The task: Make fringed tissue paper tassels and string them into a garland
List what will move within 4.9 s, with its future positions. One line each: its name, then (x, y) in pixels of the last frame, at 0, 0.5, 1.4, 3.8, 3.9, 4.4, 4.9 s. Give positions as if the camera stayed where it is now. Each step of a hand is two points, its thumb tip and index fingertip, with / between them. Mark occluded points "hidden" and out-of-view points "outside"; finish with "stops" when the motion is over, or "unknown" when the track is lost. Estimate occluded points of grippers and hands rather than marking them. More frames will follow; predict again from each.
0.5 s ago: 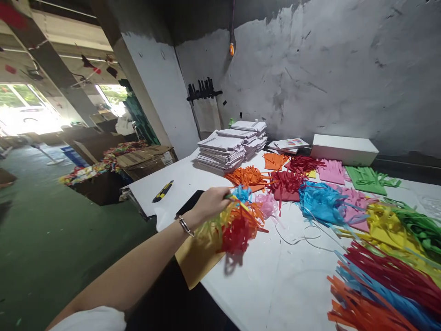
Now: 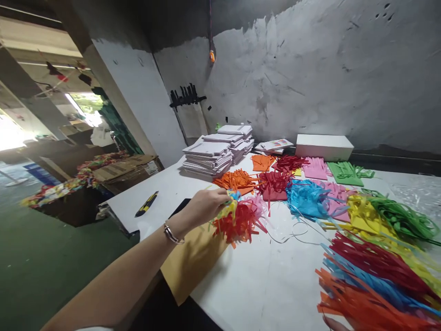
green tissue tassel: hidden (264, 289) outside hidden outside stops
yellow tissue tassel: (226, 211) (279, 274) outside (282, 293) (296, 315) outside outside
needle with white string: hidden hidden (323, 308) hidden hidden (316, 293) (315, 296)
left hand: (224, 198)/(229, 201) (289, 264)/(281, 271) (315, 296)/(311, 295) (283, 268)/(288, 266) (298, 283)/(302, 283) (305, 293)/(309, 306) (308, 308)/(308, 313)

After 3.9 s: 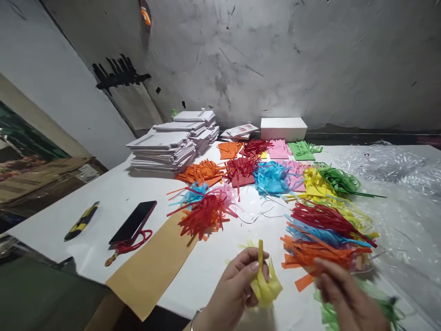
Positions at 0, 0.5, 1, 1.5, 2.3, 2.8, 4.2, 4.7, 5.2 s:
yellow tissue tassel: (265, 283) (265, 302) (268, 299) (268, 306) (267, 303) (265, 308) (244, 269) stops
pink tissue tassel: (225, 194) (225, 194) (225, 194) (225, 194) (225, 194) (225, 194) (225, 194) (228, 199) (238, 213)
needle with white string: hidden (275, 262) (276, 264) (276, 255) (281, 253) (279, 278) hidden hidden hidden
left hand: (259, 259)/(264, 258) (266, 266)/(271, 275) (270, 277)/(271, 280) (269, 276)/(273, 285) (268, 275)/(267, 281) (269, 279)/(268, 284) (235, 178)/(232, 174) (236, 181)/(233, 177) (246, 214)/(250, 217)

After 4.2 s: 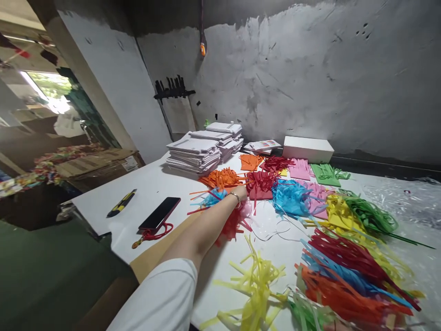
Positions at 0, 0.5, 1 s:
pink tissue tassel: (246, 211) (247, 210) (267, 225)
left hand: (255, 190)/(252, 186) (255, 194)/(252, 189) (268, 229)/(272, 232)

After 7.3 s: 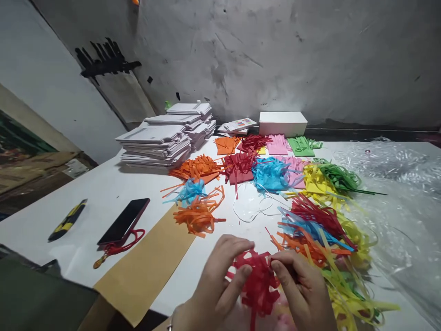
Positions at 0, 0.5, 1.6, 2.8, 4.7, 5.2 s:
red tissue tassel: (257, 280) (255, 300) (259, 302) (242, 283) hidden hidden
orange tissue tassel: (198, 214) (198, 214) (198, 214) (198, 214) (243, 294) (246, 294)
left hand: (251, 272)/(258, 250) (258, 261)/(259, 265) (257, 255)/(268, 264) (271, 284)/(282, 283) (241, 259)/(245, 263) (246, 260)/(247, 264)
right hand: (275, 264)/(268, 269) (279, 263)/(271, 271) (281, 279)/(272, 269) unknown

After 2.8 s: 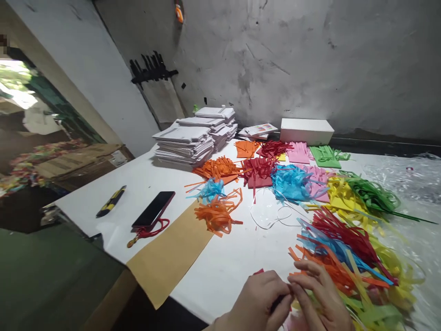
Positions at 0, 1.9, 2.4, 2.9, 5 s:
red tissue tassel: (265, 290) hidden hidden hidden outside
orange tissue tassel: (217, 213) (265, 300) (269, 302) (270, 308) (259, 254)
blue tissue tassel: (211, 190) (211, 190) (211, 190) (211, 190) (215, 204)
left hand: (290, 297)/(302, 298) (264, 264)/(266, 270) (269, 266)/(268, 271) (283, 277)/(278, 283) (257, 217)/(256, 218)

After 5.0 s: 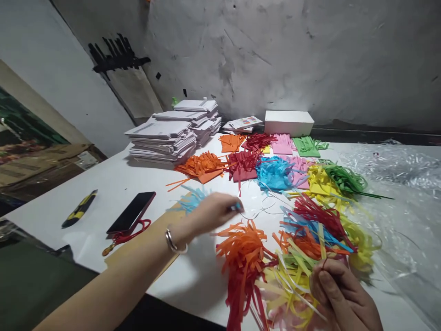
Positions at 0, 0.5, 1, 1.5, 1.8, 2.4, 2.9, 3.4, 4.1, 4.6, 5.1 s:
yellow tissue tassel: (289, 287) (289, 287) (289, 287) (289, 287) (286, 297) (296, 293) (308, 289) (310, 310) (310, 310) (310, 310) hidden
orange tissue tassel: (243, 245) (243, 245) (243, 245) (250, 302) (252, 306) (258, 312) (255, 306) (250, 318) (255, 316) stops
blue tissue tassel: (196, 200) (225, 232) (214, 248) (223, 262) (228, 265) (227, 262) (226, 264) (228, 266) (235, 282) (232, 287) (232, 288)
needle with white string: (314, 280) (301, 268) (282, 267) (282, 261) (282, 263) (281, 267) (297, 250) (287, 294) (283, 296) (280, 296) (276, 284)
left hand: (239, 210)/(239, 211) (264, 252)/(267, 252) (258, 262)/(265, 267) (262, 274)/(273, 270) (269, 278)/(275, 274) (269, 281)/(275, 282) (265, 280)/(270, 281) (267, 290)/(272, 290) (284, 293)/(275, 289) (282, 294)/(272, 290) (272, 292)/(271, 282)
right hand: (319, 274)/(318, 274) (316, 265)/(308, 255) (295, 279)/(282, 265) (293, 267)/(283, 263) (280, 269)/(275, 274) (282, 270)/(281, 275) (317, 265)/(304, 252) (303, 280)/(292, 284) (287, 291)/(275, 277) (285, 288)/(276, 284) (287, 299)/(277, 280)

